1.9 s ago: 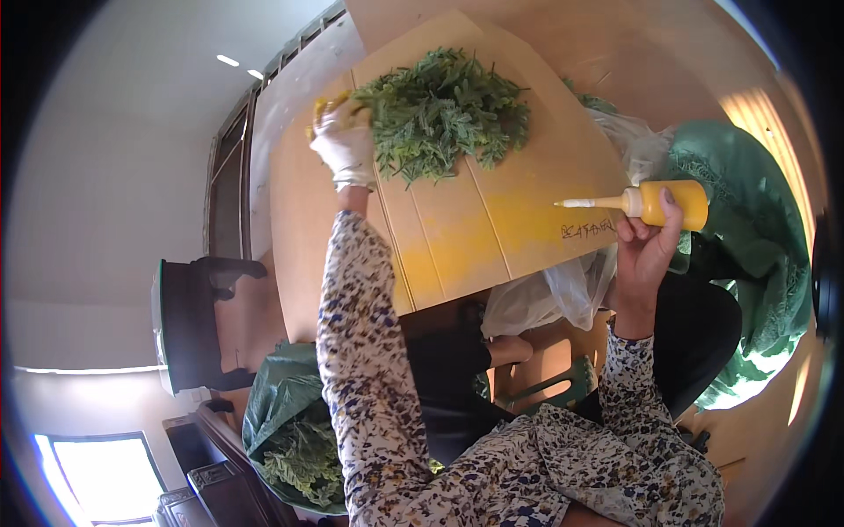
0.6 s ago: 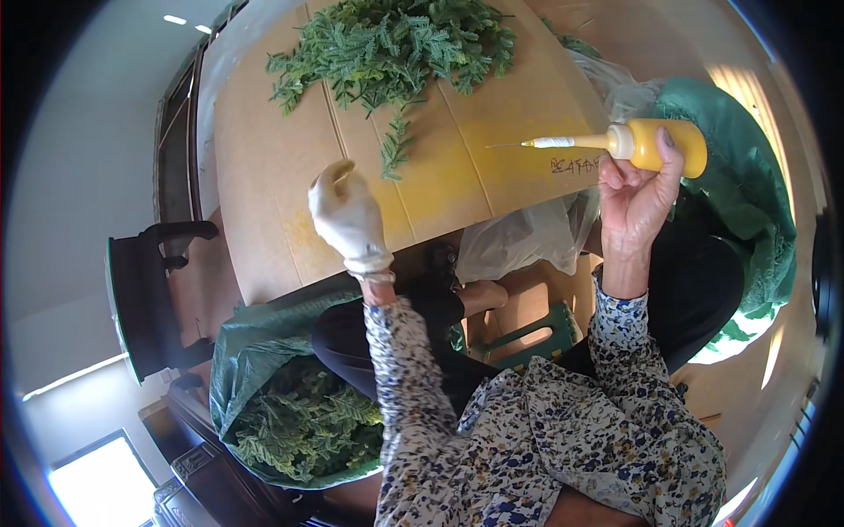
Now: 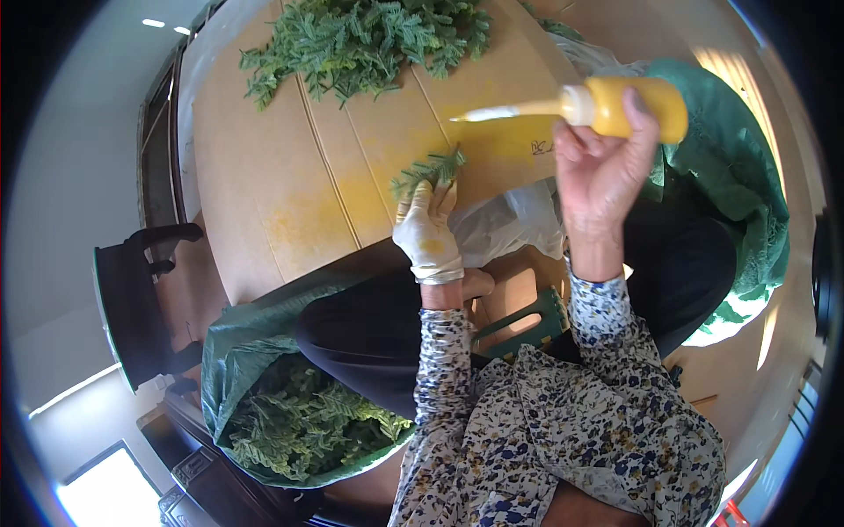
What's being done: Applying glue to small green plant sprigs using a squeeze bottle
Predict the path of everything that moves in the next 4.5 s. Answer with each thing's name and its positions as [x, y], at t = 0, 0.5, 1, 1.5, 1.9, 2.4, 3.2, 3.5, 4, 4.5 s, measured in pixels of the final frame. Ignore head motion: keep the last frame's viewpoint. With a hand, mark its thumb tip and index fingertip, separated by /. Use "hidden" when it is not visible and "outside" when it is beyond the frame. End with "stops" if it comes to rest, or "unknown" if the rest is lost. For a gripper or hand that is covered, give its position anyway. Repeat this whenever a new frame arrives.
yellow squeeze glue bottle: [615, 107] [441, 114] [440, 117] [489, 106] [526, 135] [502, 138] [524, 124] [525, 110] [511, 72] [514, 54]
small green plant sprig: [430, 173] [419, 190] [419, 183] [429, 181] [425, 183] [425, 183] [427, 182] [429, 181] stops
left hand: [419, 187]/[421, 177] [435, 196]/[430, 190] [426, 190]/[413, 190] [438, 204]/[377, 191] [445, 202]/[376, 191] [442, 201]/[376, 191] [441, 204]/[381, 189] [440, 204]/[388, 188] stops
right hand: [635, 96]/[614, 88] [434, 116]/[428, 123] [430, 116]/[423, 127] [493, 97]/[479, 107] [513, 130]/[502, 132] [479, 142]/[478, 145] [505, 120]/[509, 120] [505, 108]/[510, 109] [485, 79]/[495, 81] [494, 55]/[499, 56]

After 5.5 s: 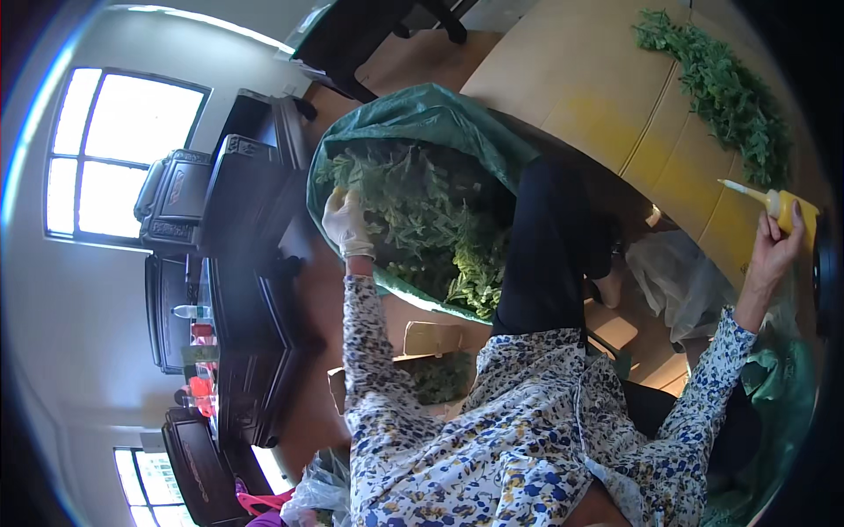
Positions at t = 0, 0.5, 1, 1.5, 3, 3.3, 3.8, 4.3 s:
yellow squeeze glue bottle: [785, 209] [802, 222] [789, 197] [816, 257] hidden hidden hidden [754, 185]
small green plant sprig: hidden hidden hidden hidden hidden [678, 67] [700, 191] [693, 197]
left hand: [355, 191]/[344, 190] [415, 184]/[403, 161] [396, 185]/[374, 170] [422, 179]/[412, 156] [708, 59]/[705, 47] [663, 66]/[656, 62] [681, 177]/[680, 170] [680, 194]/[678, 183]
right hand: [795, 211]/[787, 198] [808, 216]/[801, 211] [796, 191]/[789, 184] unknown

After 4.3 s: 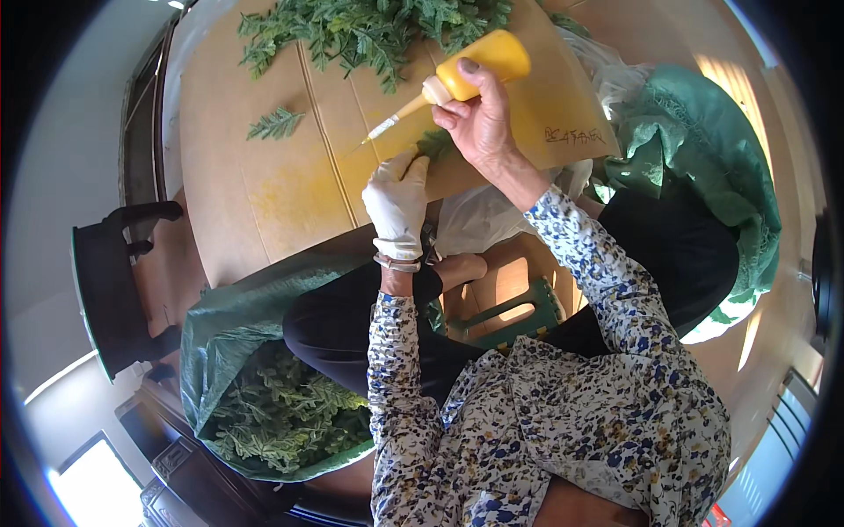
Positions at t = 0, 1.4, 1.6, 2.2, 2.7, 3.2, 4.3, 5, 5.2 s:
yellow squeeze glue bottle: [470, 71] [573, 85] [547, 91] [534, 93] [550, 89] [568, 86] [580, 74] [618, 68] [616, 69]
small green plant sprig: [434, 145] [456, 139] [455, 140] [454, 140] [453, 140] [453, 139] [452, 139] [458, 139] [357, 205]
left hand: [421, 161]/[411, 153] [444, 161]/[421, 144] stops
right hand: [470, 65]/[459, 71] [563, 78]/[555, 82] [527, 86]/[518, 88] [505, 93]/[504, 97] [524, 87]/[526, 92] [545, 79]/[549, 86] [553, 71]/[556, 72] [599, 57]/[601, 60] [615, 56]/[599, 50]

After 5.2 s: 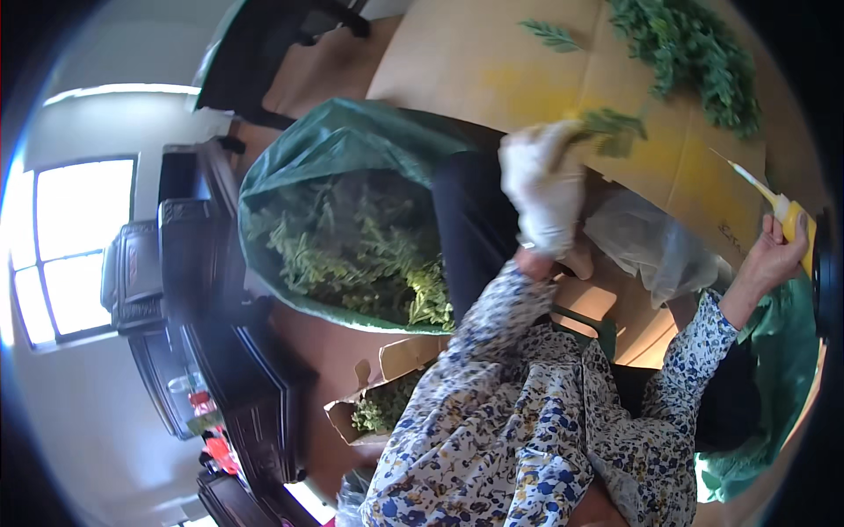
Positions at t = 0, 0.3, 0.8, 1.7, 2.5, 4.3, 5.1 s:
yellow squeeze glue bottle: [794, 224] [777, 195] [786, 209] [799, 235] [760, 164] [789, 190] [785, 183]
small green plant sprig: [609, 130] [275, 225] hidden hidden hidden hidden hidden
small green plant sprig: [550, 36] [550, 36] [550, 36] [674, 140] [677, 141] hidden [683, 147]
left hand: [577, 141]/[571, 129] [274, 246]/[260, 243] [424, 94]/[435, 59] [638, 164]/[639, 114] [653, 155]/[653, 125] unknown
right hand: [800, 216]/[793, 203] [783, 184]/[775, 174] [796, 205]/[788, 196] [809, 237]/[799, 228] [747, 150]/[744, 150] [784, 173]/[781, 177] [774, 164]/[773, 168]

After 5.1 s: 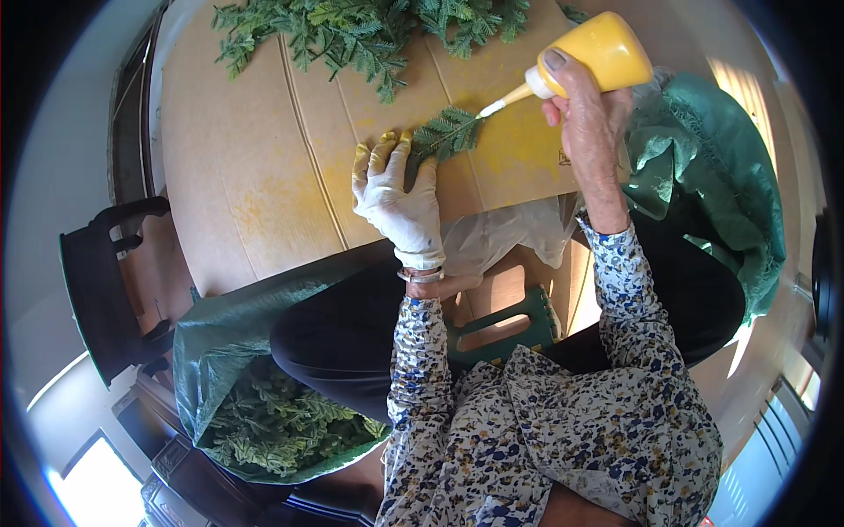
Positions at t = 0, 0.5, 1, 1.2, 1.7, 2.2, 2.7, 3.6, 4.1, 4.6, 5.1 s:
yellow squeeze glue bottle: [585, 61] [625, 63] [609, 50] [621, 68] [660, 81] [675, 85] [449, 59] [433, 71] [561, 91] [521, 101] [506, 100]
small green plant sprig: [443, 136] [359, 215] hidden hidden hidden hidden hidden hidden hidden hidden hidden
small green plant sprig: hidden hidden hidden hidden [365, 72] [455, 146] [413, 166] [415, 164] [428, 151] stops
left hand: [430, 165]/[407, 139] [334, 257]/[307, 257] [243, 447]/[222, 477] [251, 351]/[233, 339] [377, 87]/[352, 87] [435, 164]/[438, 155] [396, 167]/[397, 164] [422, 178]/[398, 161] stops
right hand: [553, 55]/[558, 56] [619, 37]/[599, 30] [595, 36]/[572, 31] [634, 53]/[610, 42] [674, 69]/[652, 62] [691, 78]/[667, 63] [438, 53]/[432, 63] [427, 66]/[425, 73] [565, 81]/[542, 84] [493, 102]/[492, 106] [471, 107]/[471, 107]

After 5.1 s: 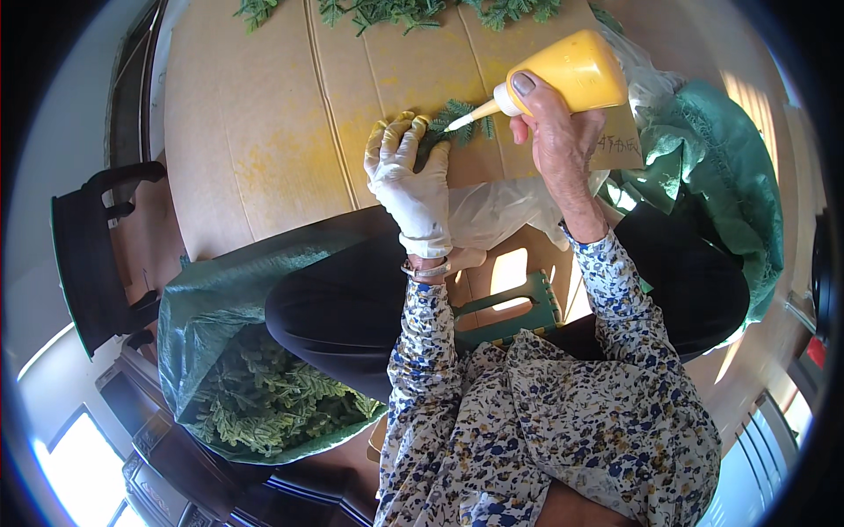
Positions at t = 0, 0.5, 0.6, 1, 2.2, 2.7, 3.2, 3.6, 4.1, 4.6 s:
yellow squeeze glue bottle: [557, 78] [575, 75] [580, 75] [596, 72] [599, 68] [601, 57] [690, 63] [629, 40] outside [753, 176]
small green plant sprig: [454, 124] [452, 125] [452, 124] [455, 124] [450, 123] [452, 119] [454, 115] [214, 383] hidden hidden
right hand: [521, 78]/[517, 78] [542, 73]/[540, 74] [547, 72]/[547, 73] [567, 66]/[568, 65] [568, 63]/[571, 66] [579, 48]/[581, 50] [661, 43]/[649, 35] [660, 27]/[615, 9] [667, 10]/[629, 5] [767, 176]/[748, 164]

